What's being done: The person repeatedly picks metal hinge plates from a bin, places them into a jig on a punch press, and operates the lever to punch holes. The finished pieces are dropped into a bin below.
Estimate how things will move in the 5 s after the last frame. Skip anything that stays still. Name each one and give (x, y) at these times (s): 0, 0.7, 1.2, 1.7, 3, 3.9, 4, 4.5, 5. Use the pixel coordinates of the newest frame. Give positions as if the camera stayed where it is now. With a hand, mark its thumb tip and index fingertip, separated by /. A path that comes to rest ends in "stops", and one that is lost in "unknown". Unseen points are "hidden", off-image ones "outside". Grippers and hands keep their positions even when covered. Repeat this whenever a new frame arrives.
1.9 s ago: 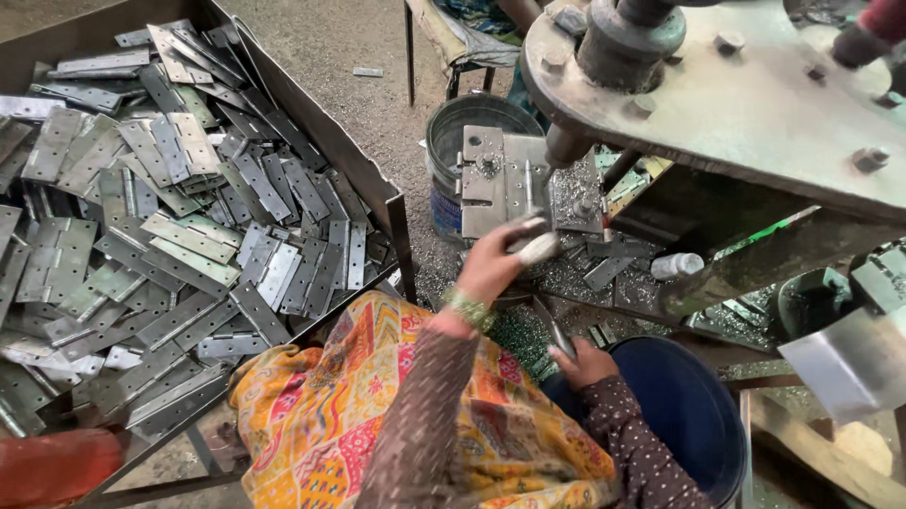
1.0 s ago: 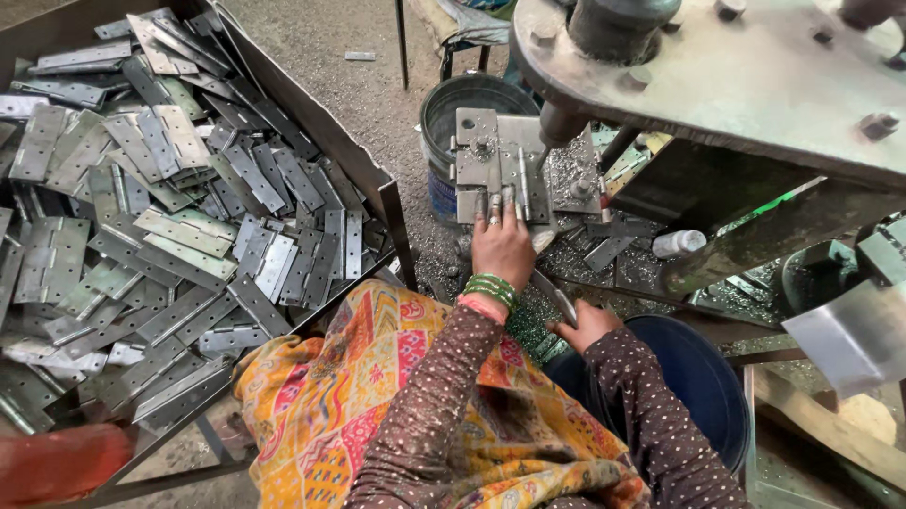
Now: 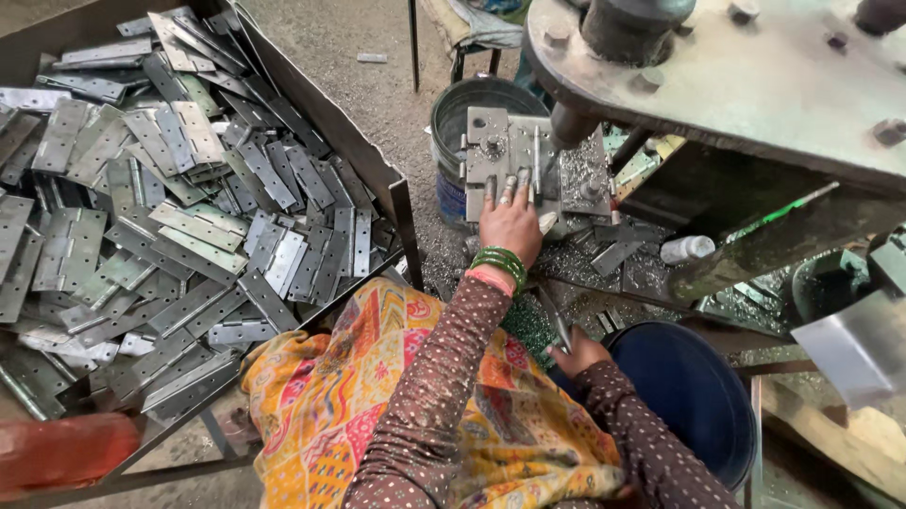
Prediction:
steel hinge with holes: (537, 164) (529, 153) (538, 149) (534, 145) (534, 145) (534, 145) (534, 145) (534, 145) (530, 139)
steel hinge with holes: (268, 301) (268, 301) (268, 301) (255, 304) (529, 208) (544, 200) (543, 197) (530, 217) (528, 204)
metal press lever handle: (556, 324) (563, 305) (562, 329) (562, 294) (567, 297) stops
left hand: (531, 214)/(525, 206) (523, 196)/(518, 194) (532, 206)/(529, 207) (314, 264)/(290, 249) (539, 226)/(497, 198) (536, 261)/(525, 222) (543, 244)/(532, 202) (544, 257)/(528, 230) (533, 233)/(523, 211)
right hand: (548, 348)/(570, 338) (555, 336)/(580, 327) (552, 352)/(570, 342) (581, 311)/(601, 302) (566, 311)/(584, 300) stops

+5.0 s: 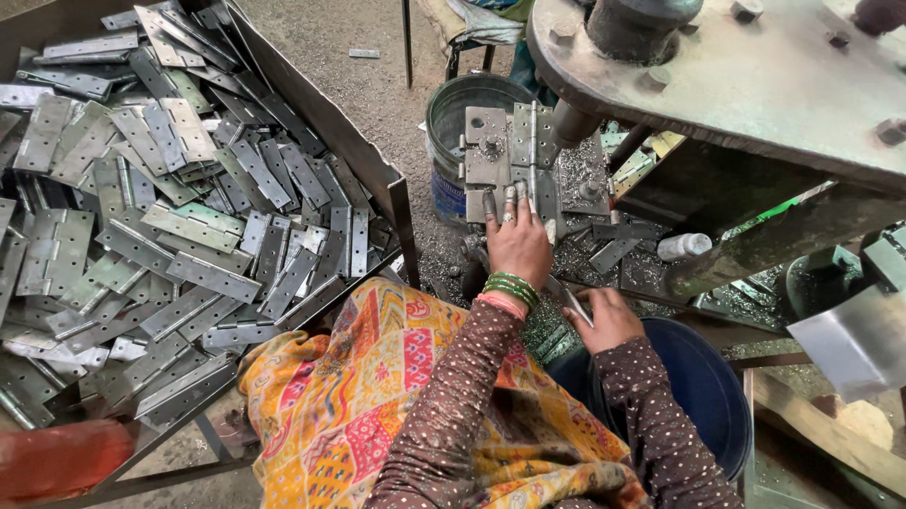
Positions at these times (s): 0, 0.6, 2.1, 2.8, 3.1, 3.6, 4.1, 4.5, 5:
steel hinge with holes: (534, 201) (535, 191) (532, 152) (532, 144) (550, 225) (507, 195) (542, 204) (538, 190) (532, 171)
metal press lever handle: (571, 300) (559, 320) (556, 320) (560, 310) (577, 306) (578, 313) (578, 313) (555, 321) (559, 321)
left hand: (536, 230)/(526, 208) (537, 220)/(526, 204) (530, 209)/(523, 200) (528, 192)/(523, 189) (540, 264)/(539, 235) (540, 218)/(550, 183) (545, 247)/(532, 219) (536, 232)/(525, 215) (530, 213)/(525, 194)
right hand: (567, 310)/(588, 297) (554, 337)/(578, 311) (550, 348)/(571, 329) (552, 335)/(581, 330) (586, 295)/(606, 280) (596, 293)/(616, 284) (591, 298)/(604, 287) (545, 339)/(568, 325) (548, 338)/(565, 322)

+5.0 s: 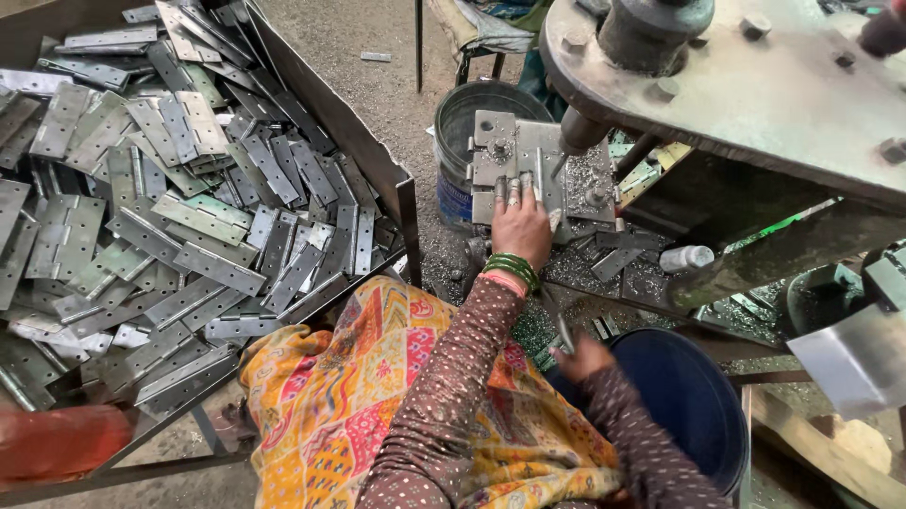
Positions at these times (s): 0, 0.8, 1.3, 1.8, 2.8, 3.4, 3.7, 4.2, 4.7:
steel hinge with holes: (539, 178) (541, 166) (539, 169) (543, 150) stops
steel hinge with holes: (293, 277) (293, 277) (293, 277) (293, 277) (270, 248) (289, 259) (455, 215) (555, 212) (555, 206)
metal press lever handle: (561, 328) (563, 322) (556, 332) (563, 320) (581, 309) (581, 315) (573, 317) (576, 319) (569, 332)
left hand: (536, 219)/(532, 201) (539, 219)/(532, 201) (536, 215)/(531, 194) (536, 197)/(531, 194) (301, 276)/(290, 260) (302, 278)/(293, 261) (455, 209)/(435, 191) (549, 247)/(544, 222) (549, 247)/(540, 232)
right hand: (549, 345)/(567, 329) (553, 347)/(575, 341) (551, 350)/(571, 342) (555, 347)/(580, 338) (574, 339)/(600, 329) (572, 340)/(591, 319) (564, 343)/(590, 338) (565, 345)/(592, 335) (558, 353)/(573, 342)

